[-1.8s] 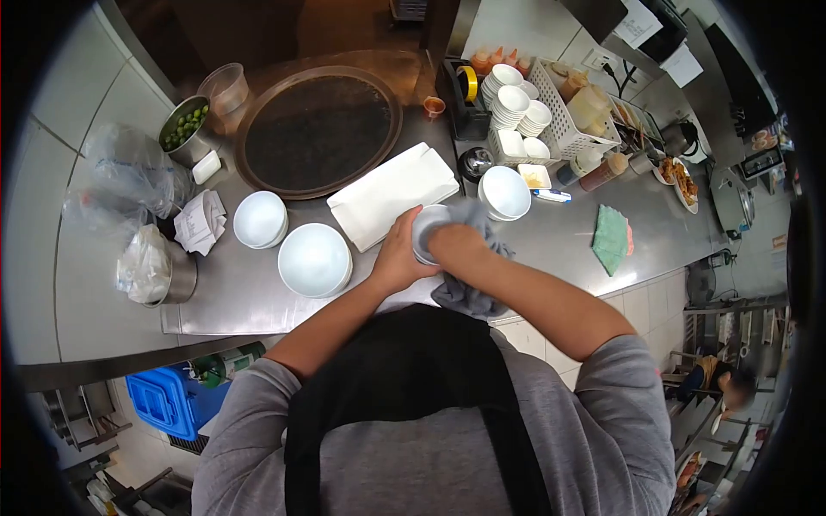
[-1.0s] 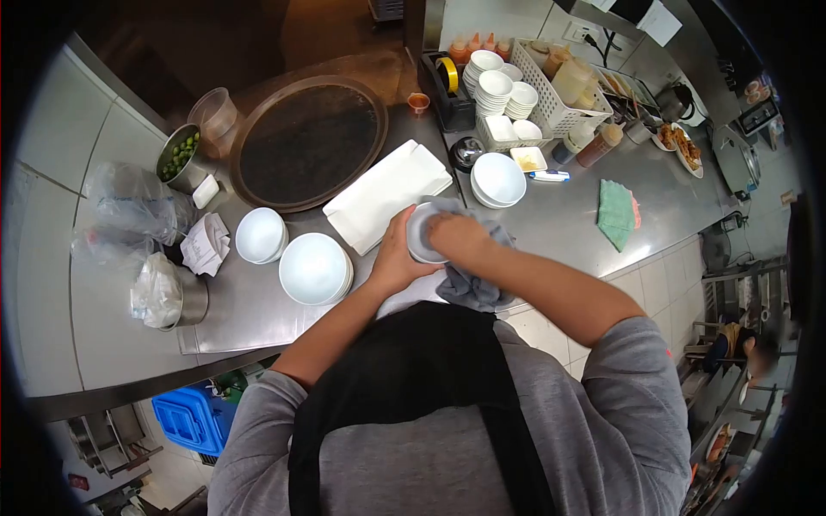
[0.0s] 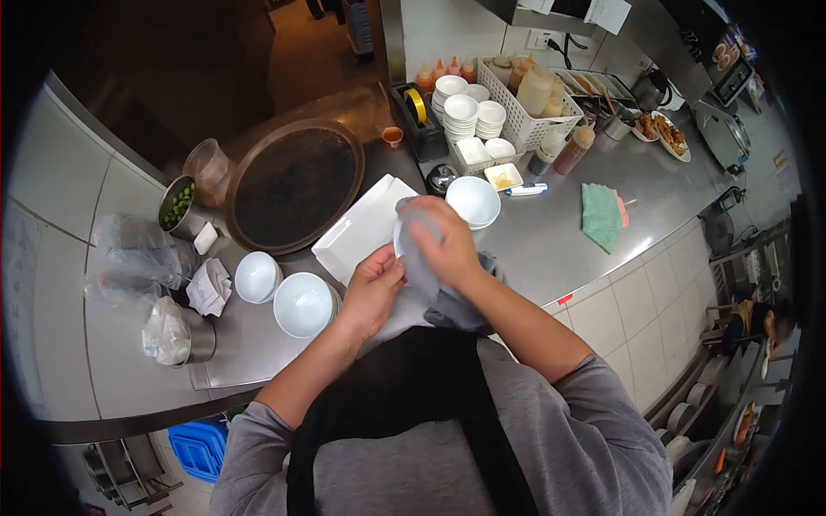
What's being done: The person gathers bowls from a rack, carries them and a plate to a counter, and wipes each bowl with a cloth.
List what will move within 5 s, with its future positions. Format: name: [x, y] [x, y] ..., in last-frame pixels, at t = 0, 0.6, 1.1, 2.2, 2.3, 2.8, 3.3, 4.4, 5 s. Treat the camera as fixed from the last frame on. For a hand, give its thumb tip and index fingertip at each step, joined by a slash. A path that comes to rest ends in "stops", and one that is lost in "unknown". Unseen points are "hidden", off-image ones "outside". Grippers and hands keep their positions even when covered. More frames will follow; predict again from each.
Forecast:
grey cloth: [452, 281] [451, 274] [433, 282] [463, 270] [480, 268] [475, 270] [459, 271] [443, 280] [451, 277]
small white bowl: [416, 235] [417, 227] [391, 258] [434, 237] [466, 211] [469, 189] stops
small white bowl: hidden [421, 243] [421, 243] [421, 243] [421, 243] [406, 255] [401, 256] stops
left hand: [402, 259]/[413, 243] [379, 236]/[395, 223] [379, 253]/[383, 222] [434, 281]/[425, 227] [426, 258]/[401, 206] [398, 278]/[382, 242] [416, 291]/[381, 237] [418, 284]/[386, 232] [419, 286]/[387, 233]
right hand: [411, 240]/[403, 216] [447, 200]/[432, 211] [386, 273]/[387, 264] [464, 229]/[454, 225] [492, 214]/[487, 206] [481, 221]/[467, 204] [440, 249]/[439, 221] [409, 244]/[416, 235] [414, 262]/[408, 253]

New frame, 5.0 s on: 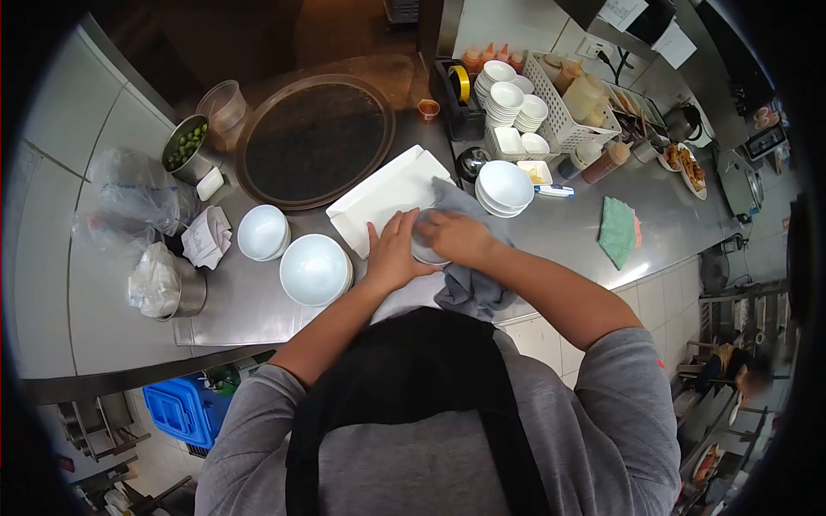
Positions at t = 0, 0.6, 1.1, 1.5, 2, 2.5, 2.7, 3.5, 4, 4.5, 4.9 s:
grey cloth: [472, 264] [499, 256] [488, 266] [480, 264] [495, 264] [496, 262] [483, 263] [488, 270] [498, 270] [508, 269] [446, 258]
small white bowl: [432, 237] [437, 236] [465, 230] [465, 209] [455, 223] [444, 227] [450, 222] [464, 209] [506, 184] stops
wide pale blue bowl: [314, 270] [314, 270] [314, 270] [314, 270] [314, 270] [314, 270] [314, 270] [314, 270] [314, 270] [321, 274] [368, 270]
left hand: [438, 268]/[414, 207] [444, 270]/[442, 251] [447, 238]/[461, 231] [445, 225]/[462, 212] [409, 197]/[433, 186] [427, 190]/[456, 193] [436, 193]/[444, 176] [432, 165]/[479, 184] [304, 242]/[281, 206] [300, 281]/[298, 266] [343, 265]/[327, 238]
right hand: [437, 242]/[432, 232] [535, 202]/[523, 192] [462, 220]/[465, 187] [488, 194]/[467, 194] [485, 194]/[470, 191] [431, 267]/[446, 238] [449, 239]/[448, 223] [478, 268]/[477, 236] [517, 208]/[508, 190] [585, 217]/[560, 209] [410, 276]/[409, 234]

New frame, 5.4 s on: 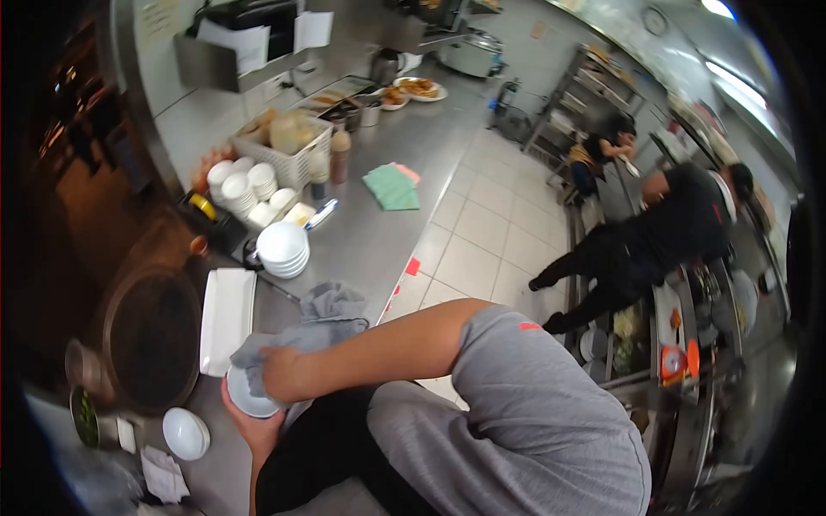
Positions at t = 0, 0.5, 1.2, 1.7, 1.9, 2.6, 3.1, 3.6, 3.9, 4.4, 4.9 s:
grey cloth: [310, 329] [311, 328] [314, 351] [323, 336] [291, 360] [274, 355] [284, 381] [270, 384] [255, 397] stops
wide pale blue bowl: [254, 387] [260, 391] [250, 385] [257, 388] [261, 390] [217, 375] [213, 381] [196, 376] [173, 411] [174, 402] [203, 430]
left hand: [287, 401]/[228, 372] [287, 404]/[227, 375] [281, 401]/[228, 377] [289, 403]/[225, 376] [284, 408]/[231, 376] [229, 405]/[225, 385] [198, 410]/[189, 379] [161, 396]/[163, 353] [187, 447]/[149, 391] [156, 425]/[140, 373] [165, 421]/[183, 386]
right hand: [294, 386]/[276, 383] [272, 388]/[263, 380] [259, 406]/[230, 380] [279, 409]/[273, 398] [261, 357]/[255, 361] [236, 399]/[207, 380] [213, 337]/[211, 354] [223, 427]/[202, 389] [195, 424]/[181, 395] [216, 452]/[194, 415] [262, 457]/[247, 448]

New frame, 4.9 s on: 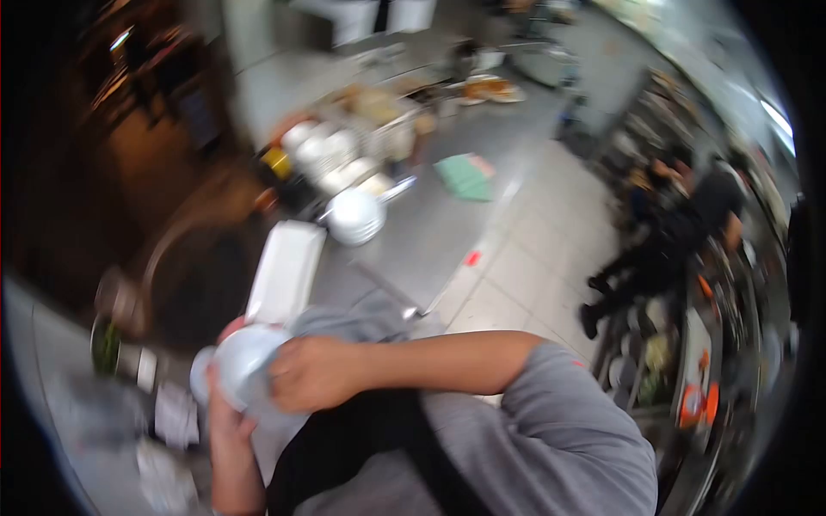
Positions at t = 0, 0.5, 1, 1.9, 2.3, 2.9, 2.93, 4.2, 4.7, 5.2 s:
grey cloth: [316, 342] [372, 294] [311, 334] [331, 333] [347, 339] [342, 348] [346, 345] [330, 311] [248, 278] [305, 303]
wide pale blue bowl: [250, 368] [255, 404] [232, 386] stops
wide pale blue bowl: [308, 331] [308, 331] [308, 331] [313, 331] [314, 332] [317, 328] [317, 328] [301, 298] [272, 290] [284, 298]
left hand: [210, 353]/[238, 322] [253, 407]/[252, 388] [293, 381]/[258, 350] [313, 371]/[276, 321] [314, 369]/[279, 312] [326, 366]/[282, 313] [325, 365]/[280, 313] [268, 319]/[272, 298] [256, 318]/[255, 294] [264, 325]/[265, 299]
right hand: [304, 406]/[292, 394] [376, 242]/[366, 256] [303, 376]/[294, 336] [316, 390]/[318, 352] [316, 360]/[309, 348] [320, 329]/[315, 324] [325, 324]/[318, 319] [305, 279]/[298, 283] [269, 321]/[246, 294] [282, 287]/[288, 268]

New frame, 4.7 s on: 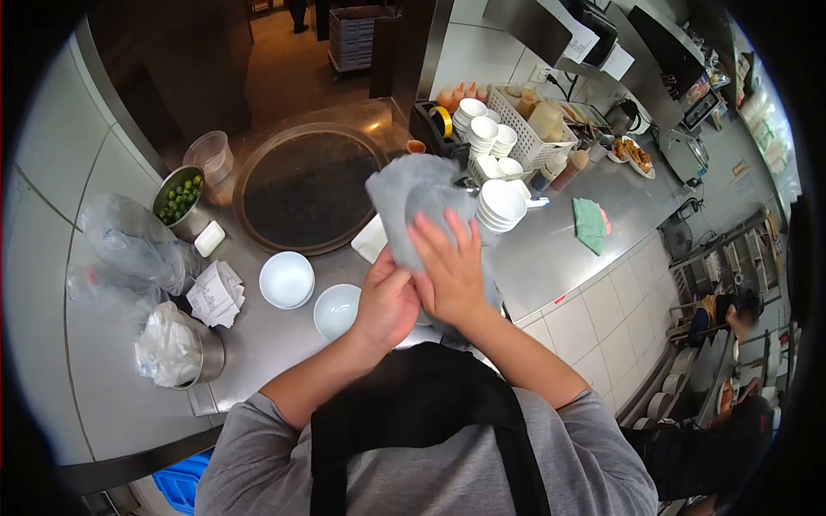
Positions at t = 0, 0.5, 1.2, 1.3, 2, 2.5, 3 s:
grey cloth: [423, 213] [458, 264] [464, 306] [483, 293] [444, 289] stops
wide pale blue bowl: [421, 235] [423, 247] [347, 264] [339, 286] [337, 306] stops
left hand: [410, 253]/[418, 231] [411, 264]/[420, 240] [320, 286]/[328, 273] [324, 312]/[334, 300] [385, 334]/[381, 280] [404, 321]/[408, 261] [413, 325]/[412, 256]
right hand: [418, 263]/[415, 227] [443, 238]/[459, 225] [465, 272]/[473, 283] [503, 242]/[495, 253] [412, 323]/[408, 294] [405, 330]/[405, 291] [429, 306]/[416, 287]

